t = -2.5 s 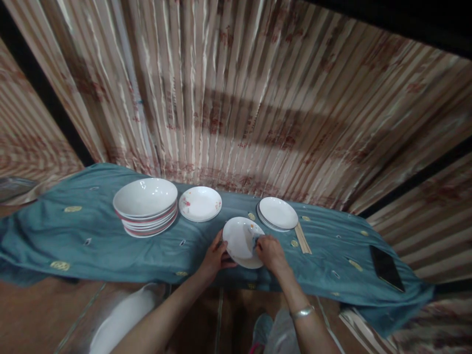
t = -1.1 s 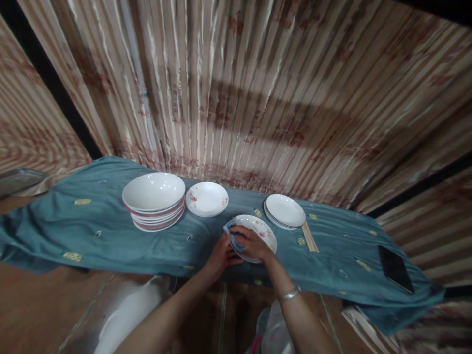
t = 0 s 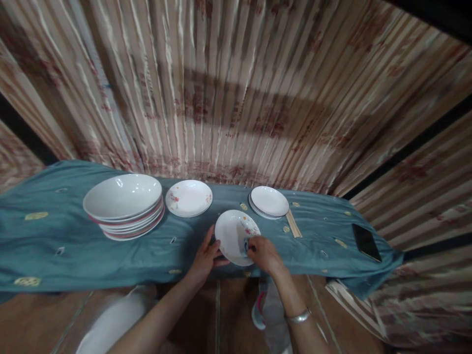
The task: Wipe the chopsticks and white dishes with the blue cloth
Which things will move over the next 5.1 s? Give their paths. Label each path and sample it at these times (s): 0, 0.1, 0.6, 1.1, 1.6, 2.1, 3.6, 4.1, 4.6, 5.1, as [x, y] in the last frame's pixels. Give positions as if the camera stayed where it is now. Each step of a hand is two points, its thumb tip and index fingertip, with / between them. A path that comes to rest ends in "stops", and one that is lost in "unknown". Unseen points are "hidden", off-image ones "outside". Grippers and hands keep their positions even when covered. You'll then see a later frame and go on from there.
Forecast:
blue cloth: [246, 245] [249, 239] [245, 222] [237, 215] [230, 217] [221, 223] [238, 251] [240, 237] [234, 225] [226, 225]
right hand: [252, 250]/[248, 253] [254, 245]/[249, 248] [247, 231]/[241, 226] [237, 226]/[233, 215] [230, 228]/[226, 215] [223, 233]/[214, 223] [240, 244]/[240, 254] [244, 234]/[242, 242] [239, 231]/[233, 232] [230, 235]/[224, 231]

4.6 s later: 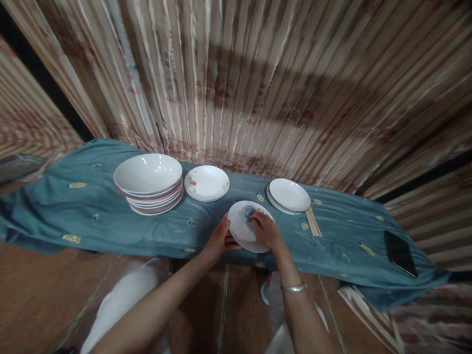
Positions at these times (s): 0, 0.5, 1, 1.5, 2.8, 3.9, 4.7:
blue cloth: [249, 213] [241, 212] [234, 212] [254, 200] [259, 246] [235, 224] [254, 246]
right hand: [253, 221]/[247, 220] [245, 223]/[238, 218] [235, 223]/[231, 209] [253, 215]/[248, 200] [258, 260]/[251, 245] [231, 231]/[227, 232] [259, 246]/[253, 236]

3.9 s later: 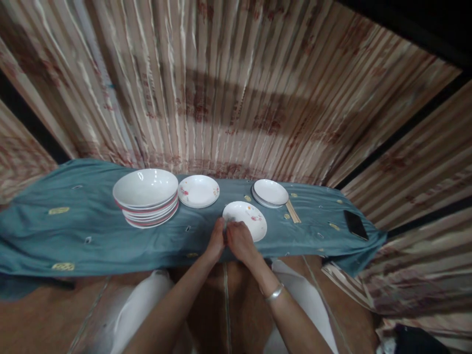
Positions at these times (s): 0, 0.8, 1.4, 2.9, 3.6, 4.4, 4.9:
small white floral dish: hidden [246, 222] [243, 222] [237, 213] [237, 216] [239, 218] [240, 222]
blue cloth: [231, 223] [251, 238] [272, 230] [247, 205] [239, 194] [251, 212] [254, 218]
right hand: [229, 229]/[225, 231] [255, 237]/[248, 231] [280, 231]/[277, 231] [253, 213]/[246, 203] [238, 197]/[237, 189] [258, 206]/[254, 202] [254, 217]/[254, 209]

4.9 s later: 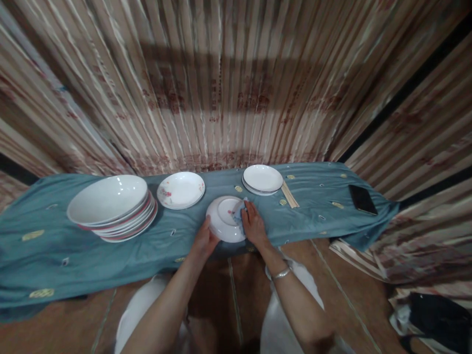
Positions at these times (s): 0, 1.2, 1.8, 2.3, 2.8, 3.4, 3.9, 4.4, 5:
blue cloth: [243, 211] [226, 232] [212, 230] [206, 217] [216, 205] [228, 207] [235, 208] [241, 210] [244, 220]
right hand: [243, 211]/[243, 202] [228, 239]/[226, 221] [217, 235]/[207, 223] [207, 221]/[205, 217] [216, 204]/[214, 204] [228, 198]/[227, 199] [239, 201]/[236, 198] [244, 205]/[243, 200] [246, 222]/[253, 212]

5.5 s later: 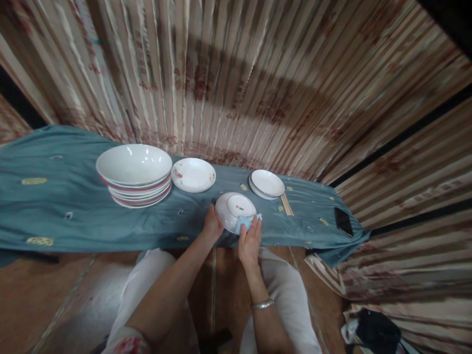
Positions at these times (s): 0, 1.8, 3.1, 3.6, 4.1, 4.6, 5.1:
blue cloth: [246, 222] [221, 212] [225, 195] [236, 196] [243, 203] [250, 209] [247, 221]
right hand: [245, 226]/[255, 217] [223, 226]/[214, 217] [227, 194]/[225, 195] [240, 193]/[238, 194] unknown

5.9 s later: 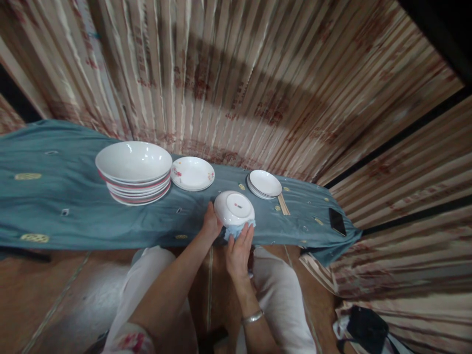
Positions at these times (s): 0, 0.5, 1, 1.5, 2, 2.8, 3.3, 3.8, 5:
blue cloth: [237, 229] [230, 220] [221, 209] [217, 198] [223, 192] [242, 202] [246, 209] [244, 215] [226, 209]
right hand: [233, 236]/[246, 223] [226, 235]/[227, 218] [224, 224]/[215, 211] [220, 208]/[214, 199] [225, 194]/[221, 192] [245, 199]/[245, 196] [249, 208]/[249, 203] [246, 216]/[247, 209] [226, 207]/[229, 197]

